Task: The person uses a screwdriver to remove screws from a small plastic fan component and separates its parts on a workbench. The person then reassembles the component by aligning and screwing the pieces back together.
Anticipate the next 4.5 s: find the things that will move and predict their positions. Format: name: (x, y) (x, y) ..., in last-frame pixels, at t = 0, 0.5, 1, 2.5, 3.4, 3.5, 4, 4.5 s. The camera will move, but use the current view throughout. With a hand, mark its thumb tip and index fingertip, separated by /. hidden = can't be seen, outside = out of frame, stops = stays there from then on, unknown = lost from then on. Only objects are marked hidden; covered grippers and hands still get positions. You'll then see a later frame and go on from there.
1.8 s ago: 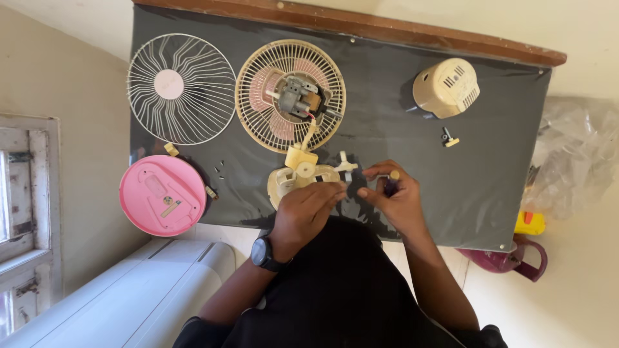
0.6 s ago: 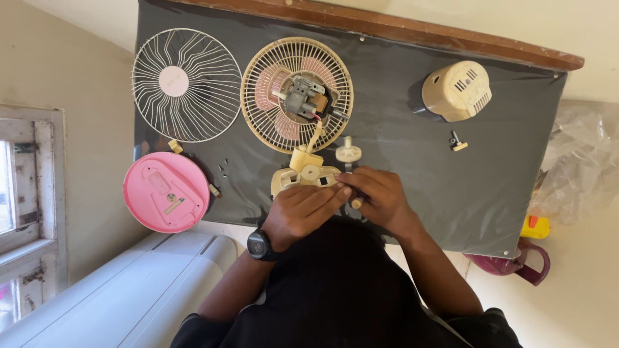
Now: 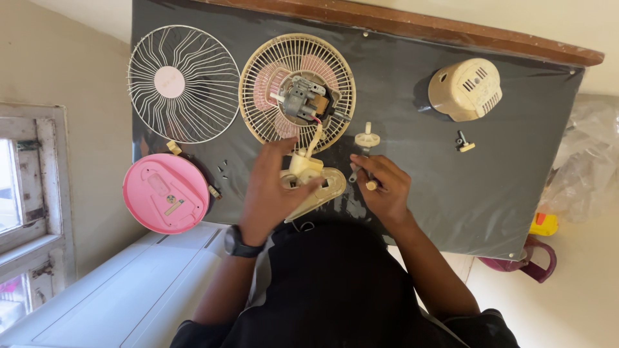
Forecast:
purple tester screwdriver: (370, 182) (365, 180) (359, 179) (334, 189) (319, 188) stops
white plastic gear with metal link arm: (367, 141) (359, 138) (355, 135) (331, 150) (316, 145) stops
small cream plastic neck joint: (307, 167) (316, 171) (329, 183) (302, 196) (289, 196) (289, 196) (289, 196) (284, 198)
cream plastic fan stand housing: (314, 190) (323, 195) (314, 176) (312, 200) (300, 203) (295, 200) stops
fan motor with rear grille and pink blades: (298, 95) (298, 95) (301, 103) (298, 112) stops
left hand: (319, 179)/(294, 141) (309, 182)/(316, 151) (325, 206)/(328, 161) (312, 194)/(311, 176) (299, 193)/(295, 178) (298, 194)/(296, 177) (300, 193)/(296, 174) (298, 188)/(297, 173)
right hand: (356, 166)/(355, 155) (353, 166)/(348, 152) (348, 163)/(342, 150) (324, 175)/(317, 163) (315, 171)/(305, 158) (316, 171)/(306, 154) (311, 176)/(303, 154) (311, 175)/(304, 154)

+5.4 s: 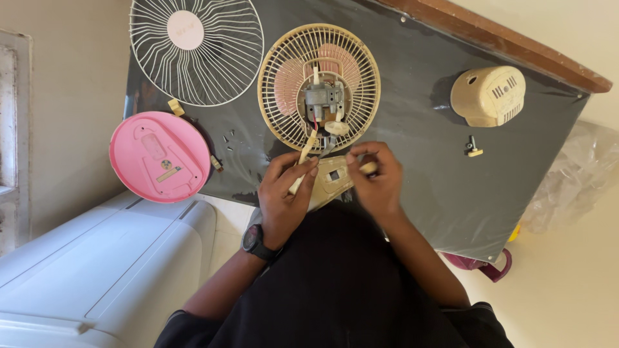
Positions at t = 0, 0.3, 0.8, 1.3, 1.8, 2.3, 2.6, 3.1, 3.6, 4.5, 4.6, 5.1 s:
purple tester screwdriver: (368, 167) (384, 150) (354, 154) (344, 152) (342, 151) (340, 156) (338, 159) (340, 159) (340, 158) (341, 164) stops
right hand: (348, 156)/(353, 148) (353, 153)/(356, 142) (325, 157)/(325, 146) (318, 160)/(317, 155) (314, 161)/(316, 154) (314, 163)/(313, 157) (311, 164)/(311, 158) (312, 163)/(313, 158) (316, 163)/(315, 158) (316, 168)/(314, 159) (313, 165)/(313, 158) (319, 161)/(318, 152)

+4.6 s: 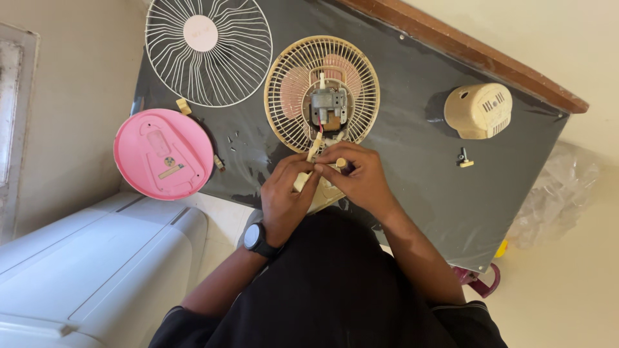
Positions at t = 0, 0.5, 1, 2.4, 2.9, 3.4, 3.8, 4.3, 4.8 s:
purple tester screwdriver: (343, 165) (344, 168) (343, 169) (355, 161) (356, 159) (356, 159) (380, 159) (369, 137) (363, 134)
white plastic gear with metal link arm: (334, 141) hidden hidden (326, 153) (329, 152) (329, 152) (330, 158) stops
right hand: (317, 167)/(318, 160) (323, 164)/(323, 156) (329, 165)/(325, 155) (328, 166)/(328, 160) (330, 163)/(329, 159) (333, 162)/(328, 161) (392, 137)/(369, 147) (393, 112)/(374, 130) (383, 107)/(368, 125)

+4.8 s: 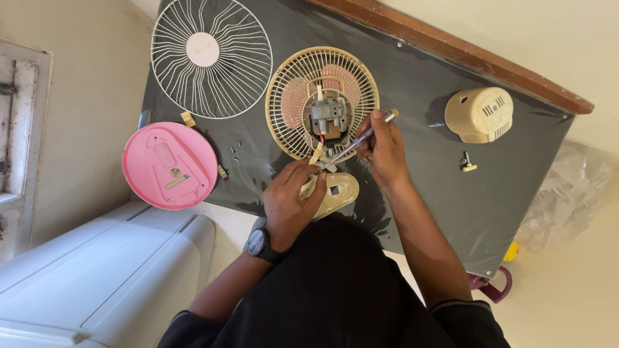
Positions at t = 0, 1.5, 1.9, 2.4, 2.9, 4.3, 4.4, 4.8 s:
purple tester screwdriver: (361, 139) (355, 133) (357, 132) (355, 132) (354, 134) (347, 131) (347, 132) (352, 135)
right hand: (380, 113)/(366, 131) (360, 106)/(357, 120) (355, 107)/(368, 90) (376, 103)/(365, 87) (366, 93)/(366, 100) (357, 102)/(354, 96) (350, 101)/(347, 97) (371, 106)/(355, 97)

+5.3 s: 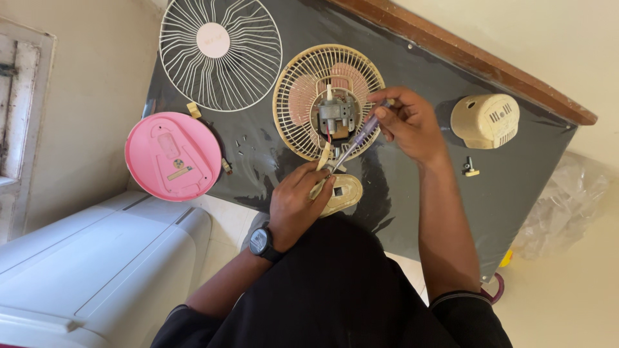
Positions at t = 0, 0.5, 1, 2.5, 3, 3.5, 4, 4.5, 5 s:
right hand: (378, 110)/(374, 99) (376, 92)/(376, 112) (379, 117)/(384, 103) (383, 118)/(381, 97) (376, 115)/(367, 100) (381, 121)/(380, 108) (367, 119)/(374, 120) (375, 135)/(377, 129) (373, 144)/(377, 120)

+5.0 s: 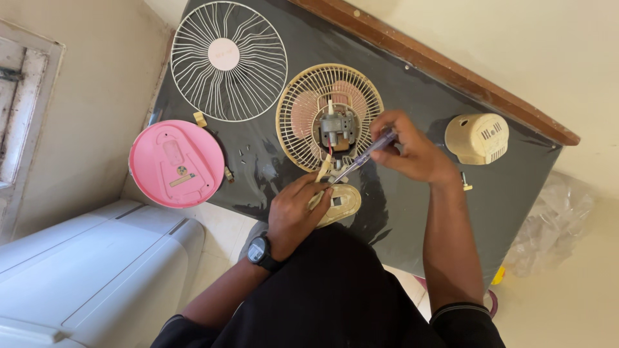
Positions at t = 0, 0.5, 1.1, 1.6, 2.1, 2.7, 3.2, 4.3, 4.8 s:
purple tester screwdriver: (368, 154) (366, 157) (366, 154) (367, 155) (365, 155) (365, 155) (368, 157) (385, 178) (373, 173)
white plastic gear with metal link arm: (340, 176) (339, 175) (339, 177) (340, 178) (340, 177) (342, 177) (342, 177) (344, 167) (347, 160)
small cream plastic neck joint: (316, 198) (317, 192) (317, 196) (318, 196) (317, 195) (316, 197) (321, 196) (307, 191) (308, 188)
right hand: (372, 156)/(375, 134) (372, 152)/(369, 148) (374, 150)/(371, 143) (376, 154)/(371, 145) (373, 150)/(375, 142) (374, 147)/(375, 135) (373, 145)/(376, 145) (363, 190)/(365, 159) (353, 166)/(355, 157)

